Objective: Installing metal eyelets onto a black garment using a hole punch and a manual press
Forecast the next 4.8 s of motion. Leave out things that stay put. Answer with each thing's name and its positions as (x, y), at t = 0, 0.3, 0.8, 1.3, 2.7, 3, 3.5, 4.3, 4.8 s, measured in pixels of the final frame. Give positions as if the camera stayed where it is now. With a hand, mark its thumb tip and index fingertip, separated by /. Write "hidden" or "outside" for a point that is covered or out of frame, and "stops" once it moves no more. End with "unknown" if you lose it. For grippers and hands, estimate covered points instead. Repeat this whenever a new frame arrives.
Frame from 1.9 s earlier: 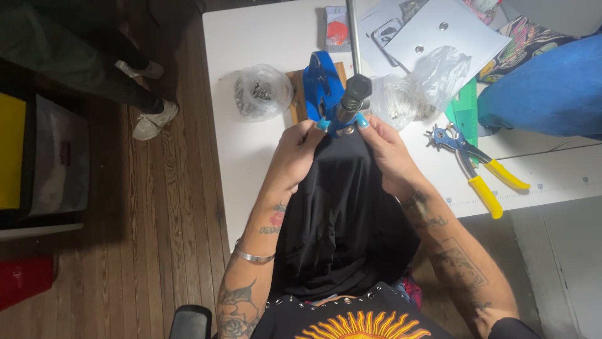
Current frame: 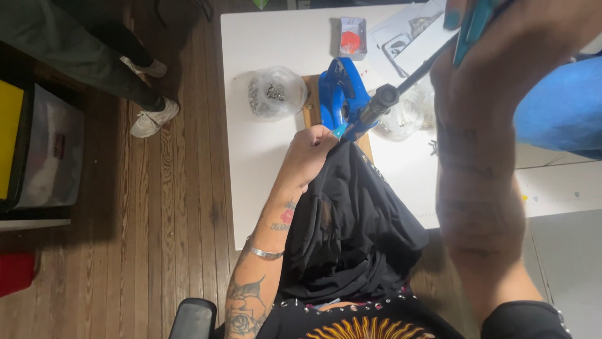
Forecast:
black garment with eyelets: (348, 224) (347, 223) (341, 216) (350, 226) (381, 304) (351, 252) (356, 229) (353, 233) (346, 229)
metal lever of the blue press: (433, 62) (434, 112) (425, 123) (373, 76) stops
yellow-handled hole punch pliers: (479, 175) (479, 175) (479, 175) (479, 175) (479, 175) (479, 175) (479, 175) (487, 193) (483, 168)
left hand: (336, 140)/(325, 151) (334, 139)/(329, 151) (334, 135)/(327, 149) (330, 133)/(333, 145) (301, 234)/(287, 253) (289, 185)/(283, 205) (338, 197)/(317, 179) (320, 187)/(320, 188) (322, 181)/(316, 183)
right hand: outside (586, 118)/(509, 118) (595, 209)/(501, 178) (402, 54)/(402, 47) (464, 223)/(465, 223) (391, 187)/(397, 182) (408, 180)/(413, 170) (490, 214)/(512, 191) (479, 198)/(484, 170)

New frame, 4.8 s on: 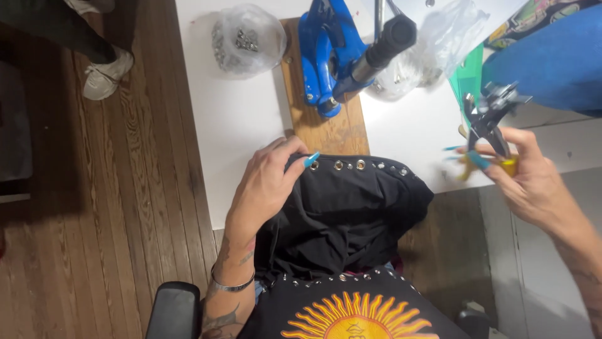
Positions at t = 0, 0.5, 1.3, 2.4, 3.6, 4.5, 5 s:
black garment with eyelets: (339, 215) (334, 217) (325, 230) (334, 216) (336, 215) (334, 217) (339, 226)
yellow-handled hole punch pliers: (491, 137) (526, 293) (369, 146) (368, 153) (361, 150) (378, 137) (461, 148)
left hand: (309, 160)/(303, 162) (306, 165)/(303, 165) (299, 171)/(303, 166) (305, 157)/(308, 157) (307, 153)/(305, 158) (308, 155)/(306, 160) (301, 161)/(294, 171)
right hand: (484, 170)/(492, 139) (406, 300)/(435, 320) (406, 125)/(379, 109) (385, 138)/(379, 122) (379, 132)/(379, 119) (408, 136)/(385, 116) (457, 167)/(478, 133)

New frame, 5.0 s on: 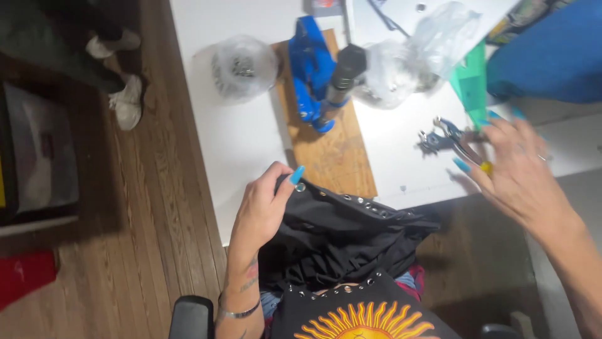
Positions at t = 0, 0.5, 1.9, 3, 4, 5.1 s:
black garment with eyelets: (337, 237) (353, 246) (327, 252) (327, 251) (340, 254) (338, 260)
left hand: (294, 176)/(290, 185) (295, 183)/(294, 189) (293, 184)/(288, 195) (302, 176)/(301, 193) (317, 179)/(307, 186) (304, 174)/(299, 179)
right hand: (464, 168)/(482, 131) (388, 66)/(392, 60) (373, 142)/(371, 127) (317, 183)/(316, 180) (318, 177)/(316, 184) (317, 196)/(310, 187)

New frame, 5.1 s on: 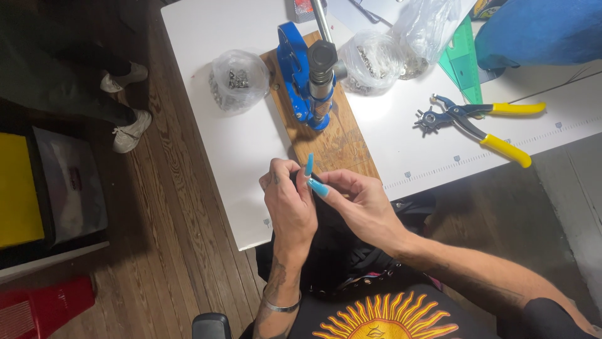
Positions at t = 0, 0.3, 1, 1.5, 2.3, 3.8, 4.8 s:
black garment with eyelets: (343, 247) (336, 247) (343, 237) (335, 242) (322, 258) (298, 288) (300, 291)
left hand: (301, 168)/(298, 174) (304, 168)/(300, 174) (320, 175)/(316, 201) (305, 172)/(314, 196) (278, 228)/(281, 215) (267, 244)/(264, 271) (268, 249)/(267, 277)
right hand: (317, 188)/(310, 180) (325, 182)/(322, 180) (331, 174)/(335, 179) (325, 176)/(324, 171) (258, 114)/(240, 118) (262, 92)/(227, 74) (251, 77)/(236, 85)

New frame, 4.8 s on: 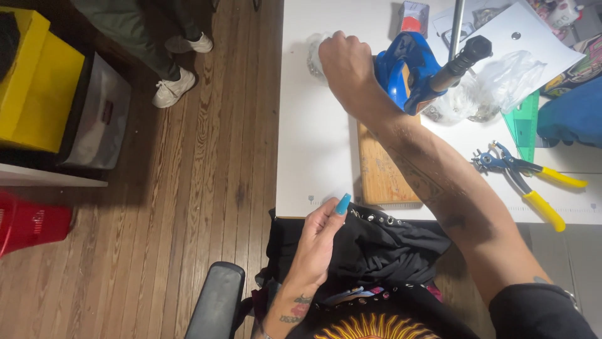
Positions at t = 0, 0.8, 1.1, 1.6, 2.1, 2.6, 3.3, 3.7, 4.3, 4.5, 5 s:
black garment with eyelets: (362, 250) (387, 231) (386, 228) (380, 230) (381, 226) (398, 231) (406, 234) (396, 234) (385, 234) stops
small metal eyelet cap: hidden hidden hidden hidden (398, 186) (397, 174) (393, 172) (397, 165) hidden hidden hidden
left hand: (343, 202)/(332, 228) (367, 179)/(368, 200) (363, 183)/(364, 203) (359, 183)/(359, 203) (377, 182)/(374, 196) (396, 180)/(391, 194) (397, 179)/(392, 193) (381, 163)/(382, 180) (353, 183)/(355, 203) stops
right hand: (350, 67)/(337, 68) (416, 170)/(409, 170) (411, 179)/(402, 165) (404, 163)/(406, 157) (403, 184)/(401, 193) (404, 180)/(407, 201) (402, 184)/(396, 197) (418, 166)/(408, 178) (395, 183)/(391, 176) (397, 191)/(399, 186) (409, 202)/(398, 199)

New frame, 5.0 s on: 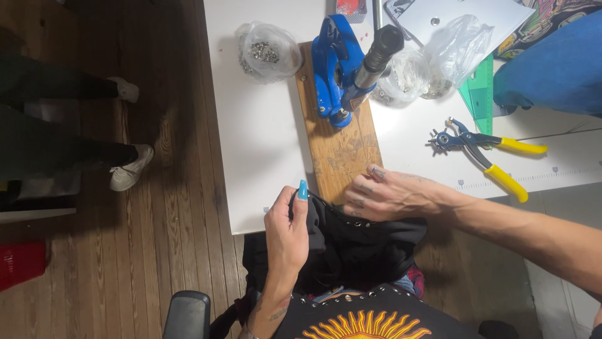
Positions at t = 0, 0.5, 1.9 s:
black garment with eyelets: (339, 247) (347, 256) (359, 265)
left hand: (300, 194)/(307, 214) (330, 196)/(329, 211) (339, 199)/(341, 216)
right hand: (366, 200)/(354, 199) (352, 188)/(352, 216) (348, 191)/(353, 218)

